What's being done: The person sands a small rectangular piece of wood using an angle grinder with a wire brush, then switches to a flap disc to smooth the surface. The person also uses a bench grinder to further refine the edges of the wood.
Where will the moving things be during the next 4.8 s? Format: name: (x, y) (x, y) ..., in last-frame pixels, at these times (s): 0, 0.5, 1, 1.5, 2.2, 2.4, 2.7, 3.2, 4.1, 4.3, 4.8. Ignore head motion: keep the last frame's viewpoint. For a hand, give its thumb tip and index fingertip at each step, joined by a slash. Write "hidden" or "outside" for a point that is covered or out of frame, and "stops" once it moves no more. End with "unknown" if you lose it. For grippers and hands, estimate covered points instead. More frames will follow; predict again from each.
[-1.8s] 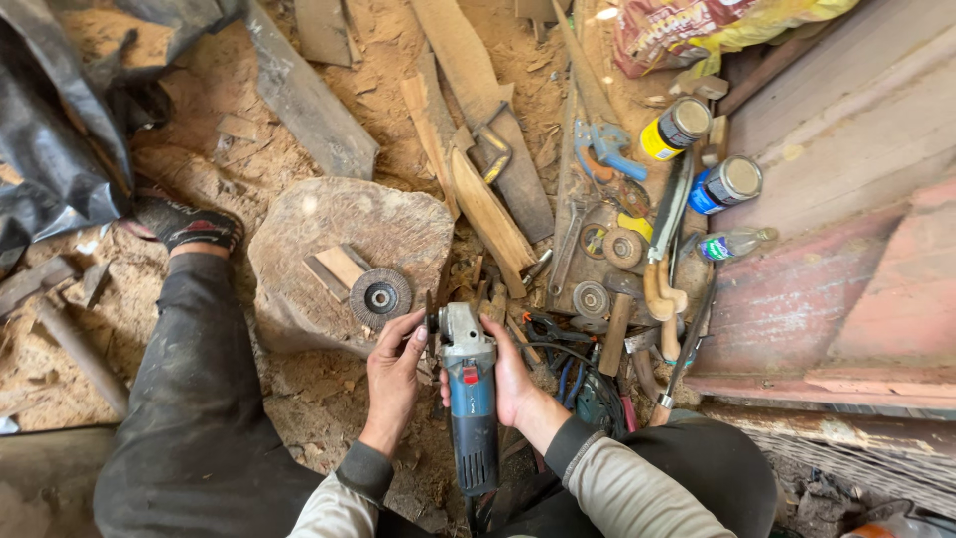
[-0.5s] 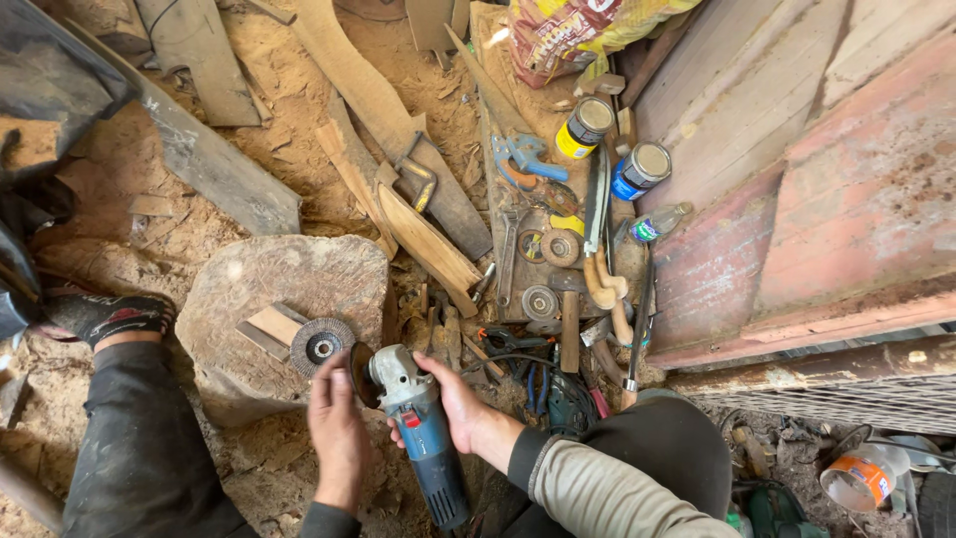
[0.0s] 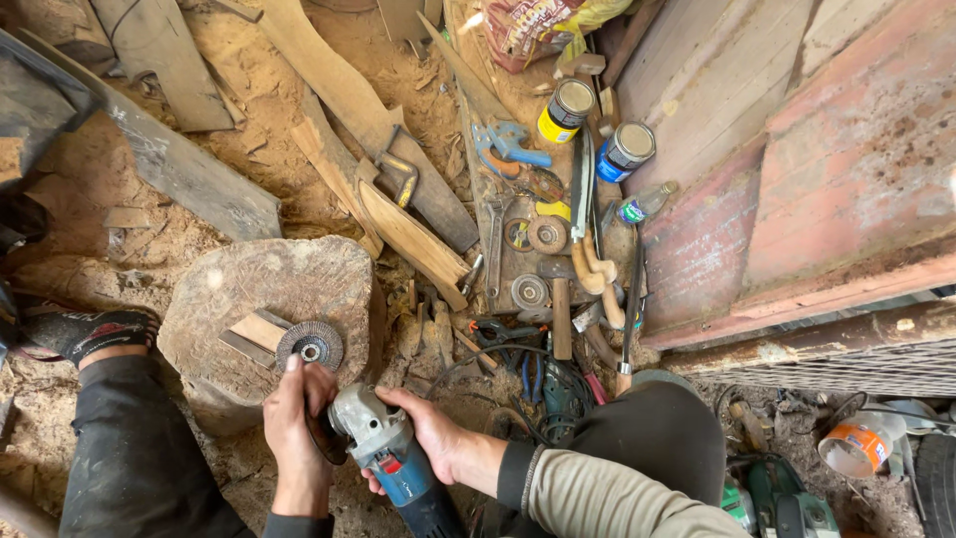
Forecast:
blue angle grinder: (400, 471) (402, 500) (410, 458) (416, 458) (454, 428) (473, 412) (457, 417) (417, 457) (422, 470) (425, 472) (430, 469)
small black grinding disc: (324, 432) (326, 461) (350, 394) (343, 401) (445, 291) (516, 252) stops
flap disc with pale blue backing: (311, 350) (311, 350) (311, 350) (311, 350) (311, 350) (311, 350) (311, 350) (303, 321) (402, 384) (407, 385) (412, 382)
left hand: (291, 368)/(308, 417) (307, 365)/(320, 421) (319, 397)/(341, 393) (331, 388)/(352, 378) (463, 279)/(450, 271) (515, 274)/(491, 235) (313, 360)/(292, 305) (291, 329)/(298, 343) (381, 390)/(363, 420) (355, 376)/(340, 377) (413, 403)/(411, 381)
right hand: (383, 386)/(354, 449) (389, 412)/(357, 463) (422, 366)/(374, 422) (427, 368)/(378, 421) (483, 352)/(432, 388) (513, 338)/(454, 381) (472, 340)/(424, 363) (421, 383)/(383, 411) (402, 406)/(381, 441) (406, 409)/(384, 443) (420, 391)/(393, 438)

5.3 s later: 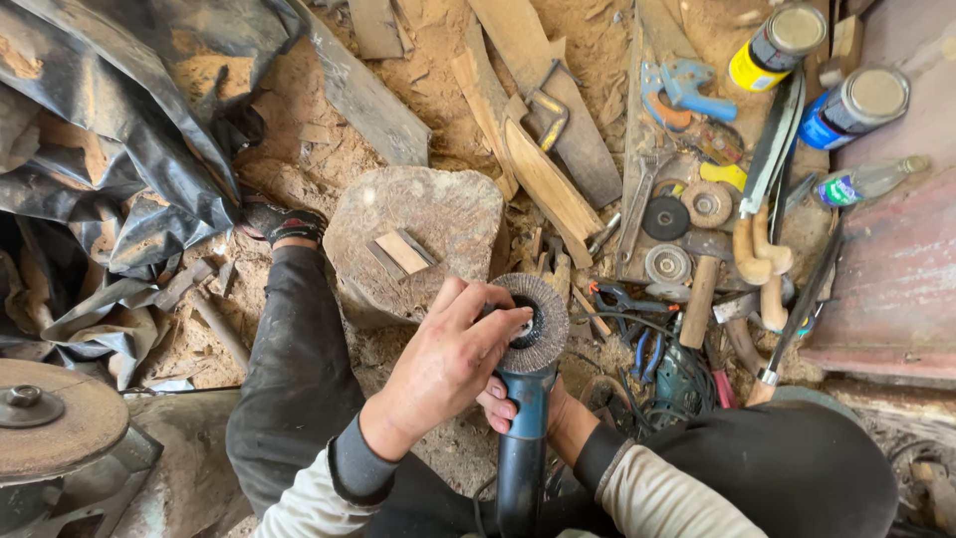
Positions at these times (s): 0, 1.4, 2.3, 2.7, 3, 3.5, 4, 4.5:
blue angle grinder: (524, 408) (520, 414) (495, 396) (501, 398) (505, 360) (529, 336) (498, 301) (481, 318)
flap disc with pale blue backing: (523, 323) (510, 331) (454, 315) (448, 325) (470, 293) (493, 264) (473, 286) (462, 306)
small rectangular wood piece: (402, 253) (402, 253) (402, 253) (402, 253) (402, 253) (403, 281) (451, 302) (440, 290)
left hand: (499, 342)/(525, 311) (503, 350)/(482, 319) (471, 312)/(443, 262) (458, 376)/(447, 278) (446, 282)/(459, 234) (394, 265)/(398, 263) (429, 303)/(445, 298) (427, 299)/(436, 295)
right hand: (527, 335)/(497, 364) (522, 339)/(496, 385) (522, 315)/(472, 346) (520, 311)/(468, 346) (498, 325)/(501, 309) (515, 308)/(541, 274) (485, 330)/(508, 267) (473, 348)/(494, 284)

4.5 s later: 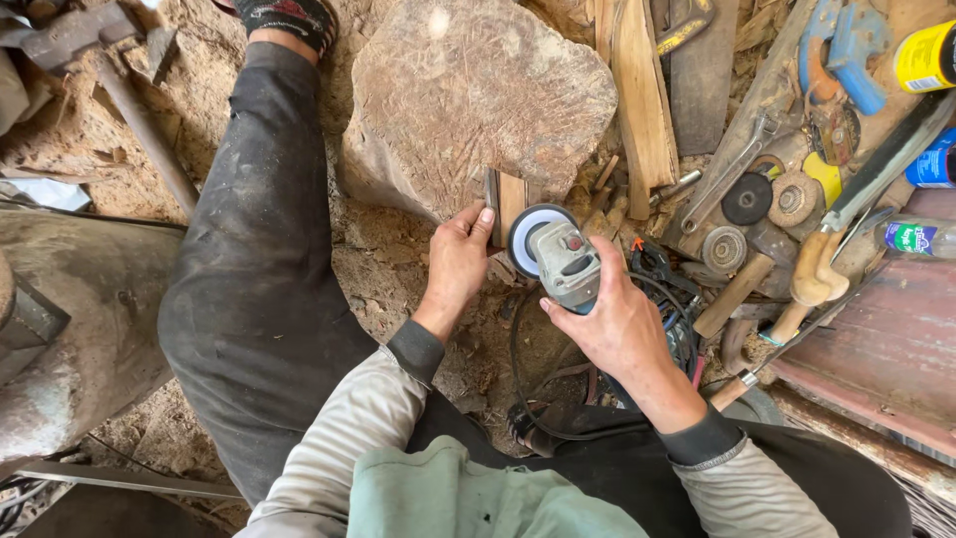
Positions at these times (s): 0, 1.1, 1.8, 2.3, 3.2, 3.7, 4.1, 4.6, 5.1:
blue angle grinder: (569, 271) (573, 268) (562, 256) (569, 240) (577, 222) (575, 219) (578, 210) (571, 229) (569, 267)
flap disc with pale blue backing: (541, 241) (546, 236) (535, 225) (539, 210) (546, 192) (543, 189) (547, 180) (544, 199) (544, 235)
small rectangular wood piece: (508, 205) (508, 208) (509, 208) (514, 227) (518, 230) (518, 230) (521, 230) (517, 230) (517, 212)
right hand: (548, 304)/(600, 234) (546, 301)/(600, 236) (539, 288)/(590, 219) (543, 270)/(594, 204) (546, 252)/(605, 186) (542, 250)/(601, 184) (544, 240)/(606, 174) (543, 259)/(600, 194) (543, 298)/(598, 233)

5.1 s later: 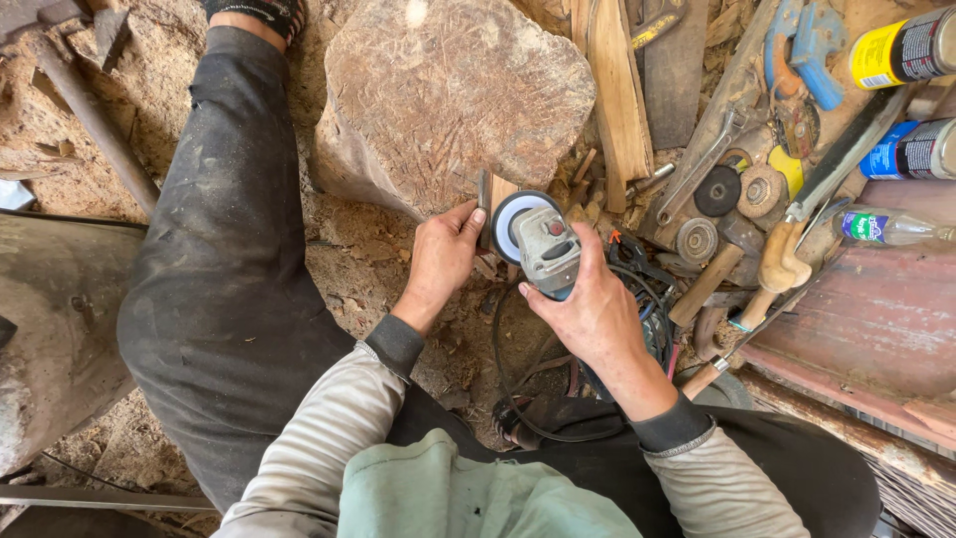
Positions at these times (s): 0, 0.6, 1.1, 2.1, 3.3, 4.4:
blue angle grinder: (551, 259) (550, 264) (559, 234) (550, 265) (557, 223) (556, 212)
flap disc with pale blue backing: (526, 227) (524, 233) (535, 202) (526, 233) (533, 196) (529, 187)
right hand: (526, 290)/(579, 224) (524, 296)/(577, 227) (530, 263)/(586, 202) (525, 296)/(583, 229) (532, 250)/(588, 189) (525, 240)/(585, 179)

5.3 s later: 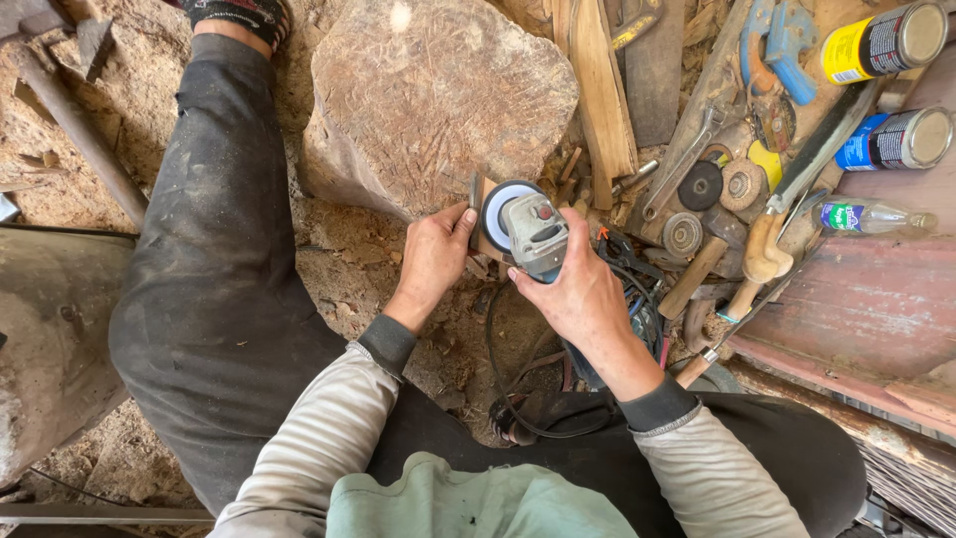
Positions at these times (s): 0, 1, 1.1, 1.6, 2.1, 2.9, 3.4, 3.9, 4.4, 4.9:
blue angle grinder: (539, 244) (539, 228) (549, 229) (543, 256) (549, 254) (628, 238) (550, 245) (538, 244) (534, 253) (532, 258)
flap disc with pale blue backing: (515, 217) (515, 201) (525, 202) (519, 226) (525, 226) (596, 194) (529, 216) (520, 216) (515, 222) (511, 227)
small rectangular wood piece: (487, 215) (488, 216) (489, 219) (489, 209) (476, 206) (463, 215) (467, 207) stops
left hand: (472, 214)/(471, 205) (470, 214)/(467, 205) (472, 215)/(469, 207) (471, 209)/(465, 202) (457, 209)/(462, 204) (457, 214)/(439, 192) (454, 210)/(450, 211) stops
right hand: (515, 273)/(567, 208) (518, 257)/(571, 195) (522, 263)/(577, 203) (519, 287)/(571, 226) (525, 285)/(582, 221) (585, 261)/(660, 206) (528, 277)/(582, 212) (516, 275)/(566, 211) (516, 283)/(564, 217) (511, 290)/(561, 218)

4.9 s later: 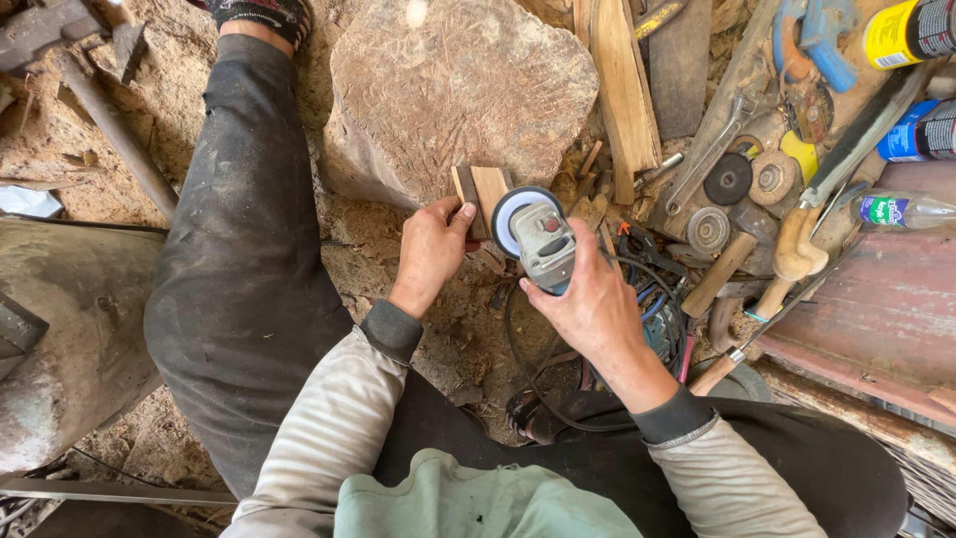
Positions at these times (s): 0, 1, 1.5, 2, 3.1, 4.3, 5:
blue angle grinder: (547, 253) (544, 243) (546, 222) (544, 201) (538, 196) (543, 182) (544, 212)
flap disc with pale blue backing: (526, 221) (521, 212) (523, 189) (522, 172) (512, 166) (520, 156) (521, 183)
right hand: (525, 285)/(577, 212) (523, 274)/(573, 203) (521, 252)/(575, 182) (520, 234)/(573, 165) (513, 226)/(565, 156) (515, 214)/(572, 146) (523, 245)/(576, 176)

